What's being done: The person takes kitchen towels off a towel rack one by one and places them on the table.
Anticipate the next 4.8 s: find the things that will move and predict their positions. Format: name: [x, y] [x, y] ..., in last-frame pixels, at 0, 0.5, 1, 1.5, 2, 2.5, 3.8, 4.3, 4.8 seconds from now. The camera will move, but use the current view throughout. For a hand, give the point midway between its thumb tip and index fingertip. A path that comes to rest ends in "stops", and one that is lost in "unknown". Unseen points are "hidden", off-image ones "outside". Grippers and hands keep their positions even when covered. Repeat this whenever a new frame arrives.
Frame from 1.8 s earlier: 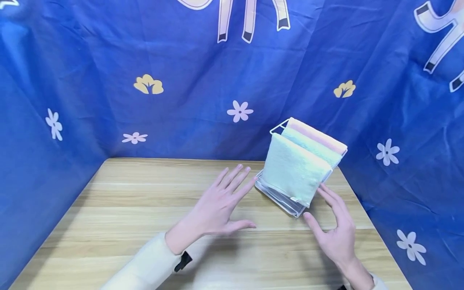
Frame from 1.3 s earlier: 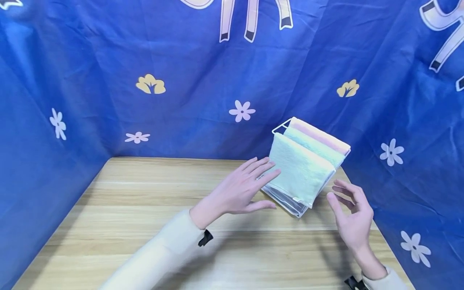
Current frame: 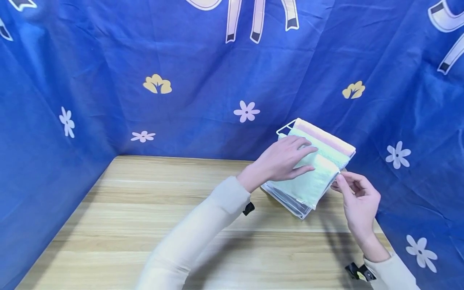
light green towel: [306, 176] [306, 176] [305, 172] [304, 170] [304, 170] [304, 168] [301, 164] [295, 162] [290, 159]
left hand: [304, 159] [304, 158] [303, 158] [303, 157] [303, 155] [301, 152] [288, 139] [277, 135] [269, 131]

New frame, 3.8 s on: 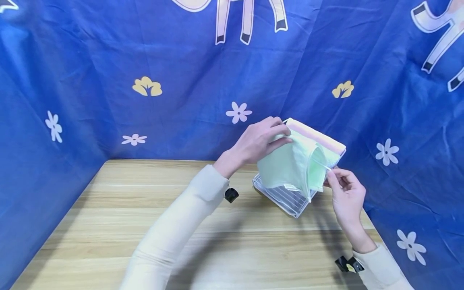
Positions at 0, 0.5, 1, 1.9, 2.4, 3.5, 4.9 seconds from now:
light green towel: [288, 162] [283, 160] [278, 157] [259, 143] [246, 144] [193, 165] [134, 190]
left hand: [279, 139] [268, 135] [260, 131] [238, 113] [223, 113] [174, 143] [113, 170]

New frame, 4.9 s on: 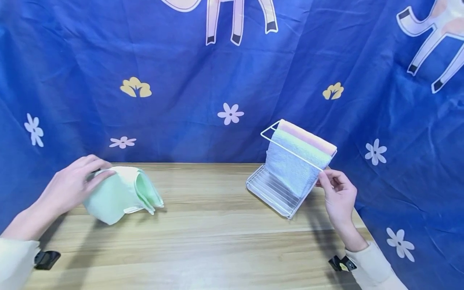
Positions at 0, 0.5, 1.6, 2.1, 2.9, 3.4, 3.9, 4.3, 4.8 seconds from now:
light green towel: [122, 193] [95, 206] [83, 216] [92, 210] [100, 207] [103, 208] [106, 209] [108, 209] [101, 210]
left hand: [100, 172] [71, 183] [70, 192] [84, 186] [101, 182] [104, 184] [108, 185] [110, 186] [110, 179]

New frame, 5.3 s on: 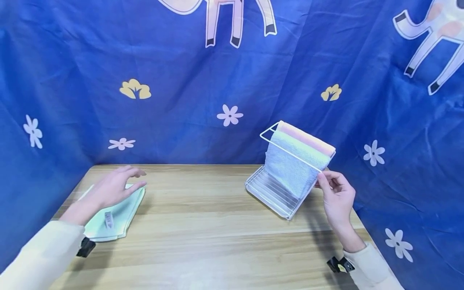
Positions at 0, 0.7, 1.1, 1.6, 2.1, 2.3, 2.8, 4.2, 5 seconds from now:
left hand: [132, 180] [185, 176] [213, 173] [246, 166] [275, 159] [283, 156] [290, 147] [293, 147] [295, 147]

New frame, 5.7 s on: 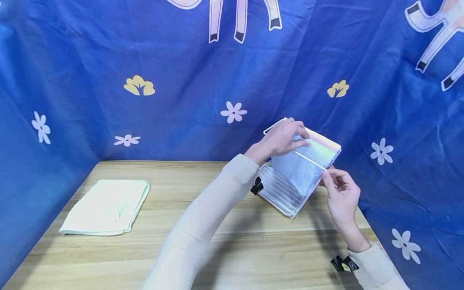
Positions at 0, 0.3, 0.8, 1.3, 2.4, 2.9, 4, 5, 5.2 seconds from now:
light blue towel: [300, 161] [301, 160] [301, 156] [301, 153] [299, 143] [298, 136] [293, 127] [272, 126] [267, 125]
left hand: [299, 143] [297, 139] [291, 136] [287, 133] [277, 121] [272, 116] [258, 108] [240, 106] [237, 104]

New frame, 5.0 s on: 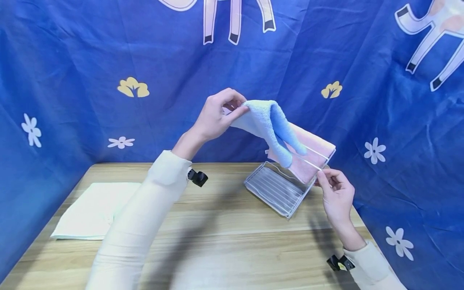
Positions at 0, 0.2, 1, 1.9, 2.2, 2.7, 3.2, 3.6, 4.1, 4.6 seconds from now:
light blue towel: [267, 126] [262, 125] [253, 130] [222, 165] [213, 173] [199, 184] [181, 192] [170, 198] [157, 207] [145, 214]
left hand: [235, 107] [232, 105] [222, 108] [202, 142] [193, 151] [179, 164] [161, 175] [150, 181] [137, 190] [124, 197]

